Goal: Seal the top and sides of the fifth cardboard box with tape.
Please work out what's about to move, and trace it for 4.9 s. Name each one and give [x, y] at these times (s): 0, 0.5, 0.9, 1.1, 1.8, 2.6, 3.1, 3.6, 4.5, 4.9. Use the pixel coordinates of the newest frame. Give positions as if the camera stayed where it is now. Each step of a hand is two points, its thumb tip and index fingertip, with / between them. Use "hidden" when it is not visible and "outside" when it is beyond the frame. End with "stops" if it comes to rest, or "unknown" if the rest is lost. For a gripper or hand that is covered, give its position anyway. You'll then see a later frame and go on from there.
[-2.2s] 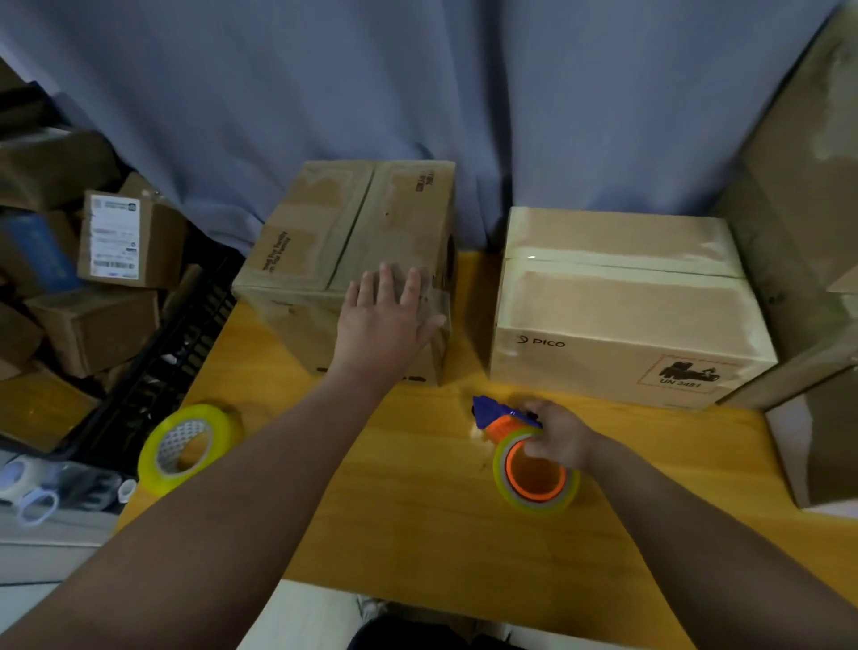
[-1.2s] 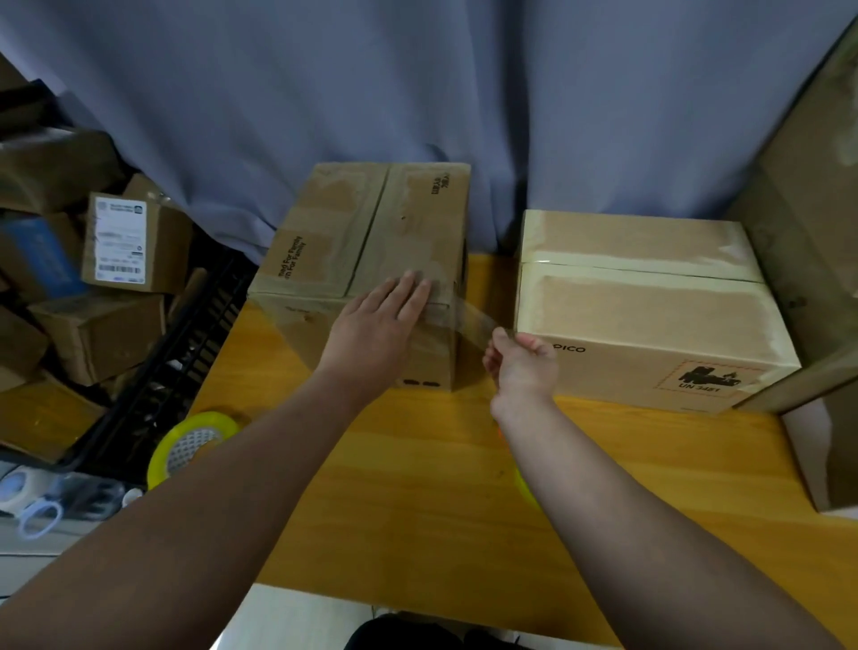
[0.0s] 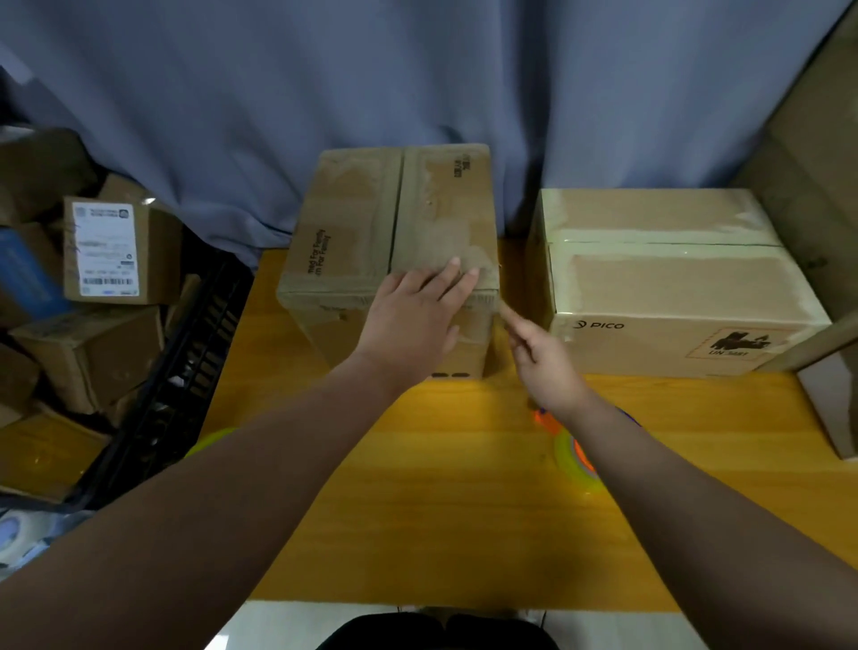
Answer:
brown cardboard box with black lettering: [395, 255] [393, 257] [392, 256] [394, 256] [396, 254] [388, 246] [394, 250] [398, 246] [405, 252] [394, 277]
left hand: [462, 317]/[475, 255] [455, 315]/[465, 252] [460, 308]/[462, 245] [421, 309]/[421, 243] [323, 251]/[341, 230] [386, 278]/[400, 230] [423, 288]/[422, 224] [511, 273]/[500, 215] [334, 304]/[330, 243] [340, 343]/[363, 304]
right hand: [510, 343]/[500, 291] [464, 338]/[462, 261] [470, 299]/[466, 270] [471, 303]/[469, 275] [330, 254]/[351, 217] [382, 267]/[408, 213] [455, 254]/[469, 222] [502, 295]/[494, 239] [498, 228]/[501, 209] [437, 213]/[495, 196]

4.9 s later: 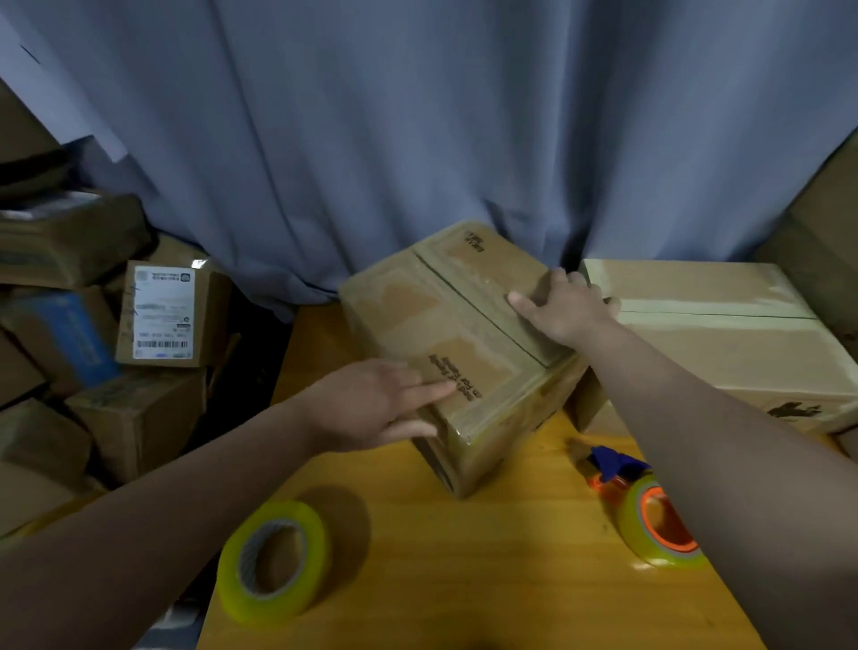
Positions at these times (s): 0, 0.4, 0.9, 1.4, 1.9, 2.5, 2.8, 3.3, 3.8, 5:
brown cardboard box with black lettering: [463, 346] [459, 346] [474, 345] [469, 356] [478, 358] [486, 337] stops
blue and orange tape dispenser with tape roll: [650, 508] [650, 508] [650, 508] [650, 508] [650, 508] [651, 505] [647, 510] [650, 430] [633, 442] [569, 371]
left hand: [440, 423]/[448, 378] [440, 404]/[447, 341] [421, 345]/[410, 305] [357, 417]/[400, 365] [568, 433]/[555, 364] [593, 442]/[588, 398] [583, 449]/[563, 444] [631, 402]/[628, 418] [545, 404]/[550, 417] [362, 368]/[324, 388]
right hand: [510, 287]/[557, 270] [521, 307]/[609, 255] [557, 338]/[594, 328] [564, 323]/[638, 321] [552, 357]/[568, 313] [663, 498]/[624, 445] [649, 497]/[643, 469] [654, 439]/[644, 370] [614, 441]/[629, 365] [559, 335]/[485, 316]

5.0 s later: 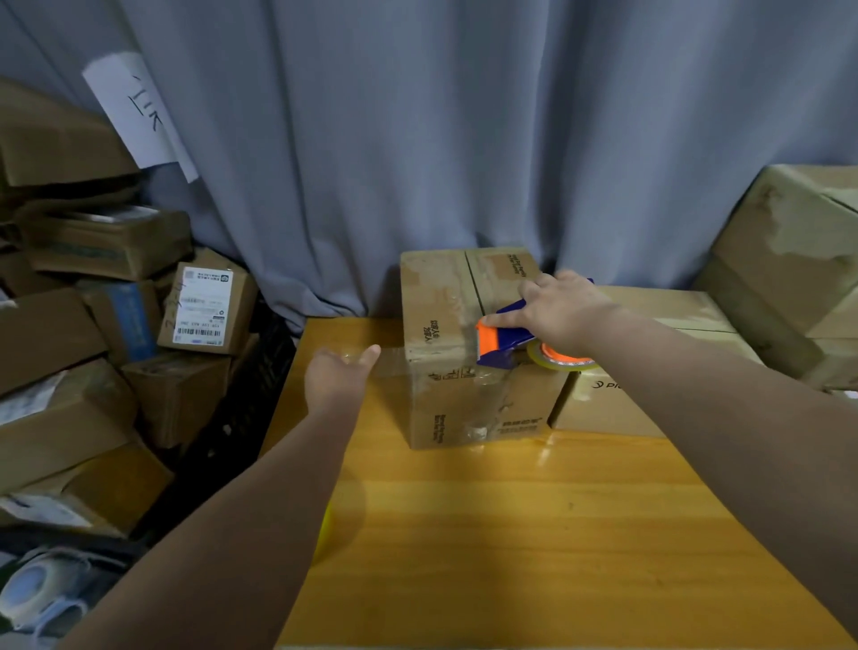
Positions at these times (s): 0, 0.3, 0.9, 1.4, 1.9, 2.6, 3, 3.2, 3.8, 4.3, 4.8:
blue and orange tape dispenser with tape roll: [532, 340] [533, 338] [532, 337] [534, 336] [538, 334] [536, 333] [551, 336] [570, 329] [646, 330] [652, 337] [733, 319]
left hand: [374, 344]/[341, 363] [379, 347]/[350, 363] [407, 372]/[407, 403] [370, 335]/[379, 336] [404, 380]/[412, 315] [435, 374]/[445, 344] [478, 385]/[460, 325] [471, 393]/[457, 327] [474, 387]/[462, 322] [531, 381]/[513, 319] [537, 390]/[529, 329]
right hand: [525, 317]/[472, 302] [529, 320]/[477, 303] [528, 326]/[477, 306] [528, 327]/[477, 306] [530, 330]/[478, 306] [525, 331]/[477, 309] [533, 340]/[477, 311] [532, 327]/[475, 306] [595, 323]/[540, 312] [599, 337]/[544, 308] [645, 316]/[598, 292]

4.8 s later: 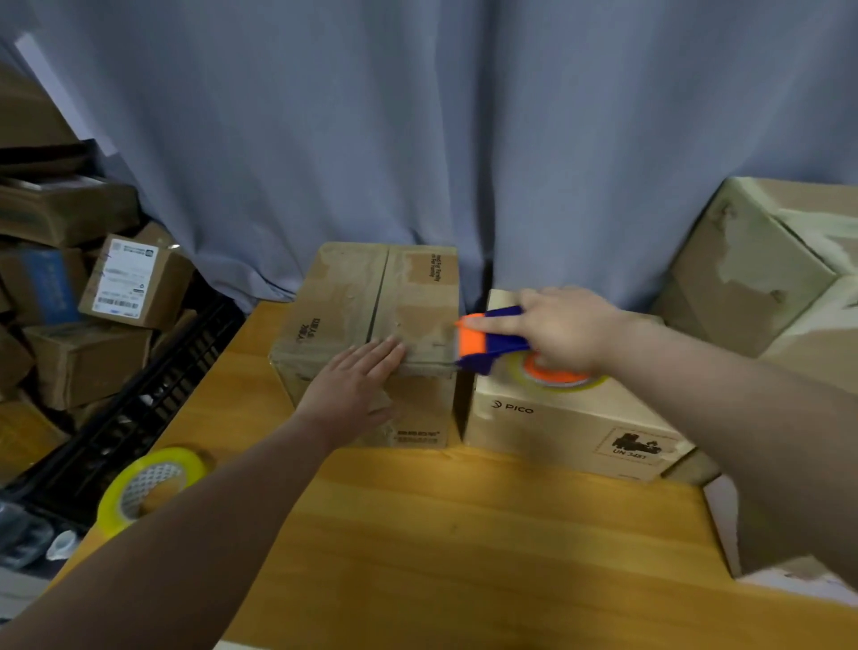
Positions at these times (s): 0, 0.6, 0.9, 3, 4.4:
brown cardboard box with black lettering: [375, 338] [380, 339] [379, 337] [346, 323] [345, 320]
blue and orange tape dispenser with tape roll: [528, 351] [585, 363] [587, 368] [510, 460] [476, 519]
left hand: [403, 402]/[403, 335] [421, 399]/[413, 333] [473, 385]/[458, 322] [396, 373]/[398, 329] [399, 388]/[401, 330]
right hand: [512, 337]/[457, 304] [567, 357]/[517, 311] [567, 348]/[521, 305] [503, 446]/[485, 419] [440, 372]/[442, 378]

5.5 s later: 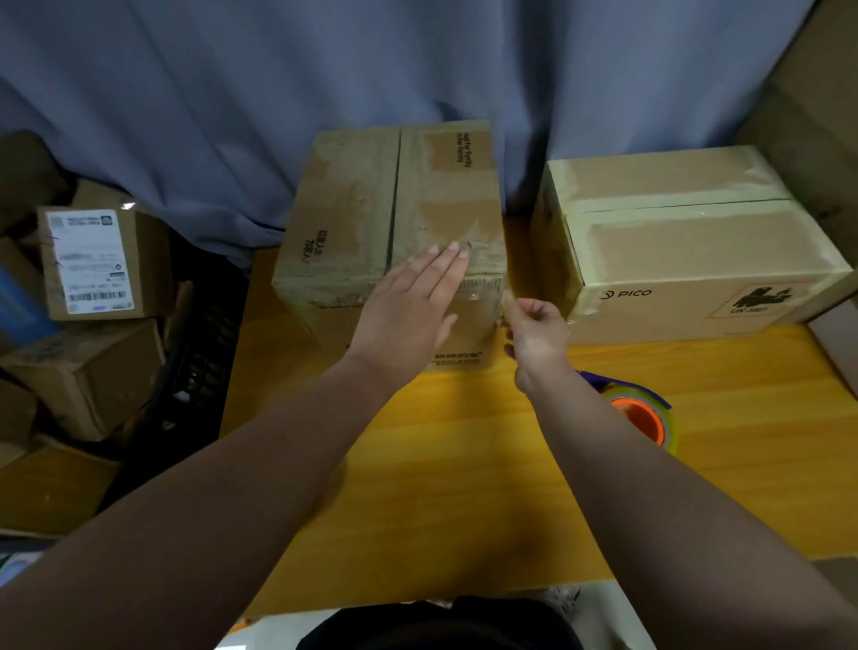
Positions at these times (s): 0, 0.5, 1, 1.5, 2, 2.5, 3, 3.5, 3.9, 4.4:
brown cardboard box with black lettering: [395, 241] [396, 243] [395, 244] [394, 241] [395, 242] [407, 240] [407, 238] [396, 238] [407, 239] [411, 233]
left hand: [455, 307]/[461, 239] [453, 302]/[461, 236] [446, 291]/[465, 232] [447, 290]/[466, 232] [442, 287]/[462, 233] [366, 285]/[370, 251] [370, 301]/[360, 266] [429, 273]/[430, 212] [467, 285]/[464, 211] [539, 263]/[526, 190]
right hand: [506, 290]/[514, 301] [500, 304]/[498, 285] [497, 319]/[501, 224] [467, 322]/[479, 240] [478, 285]/[474, 258] [494, 270]/[503, 246] [368, 285]/[379, 219] [443, 248]/[452, 203] [493, 308]/[495, 204] [538, 237]/[523, 263]

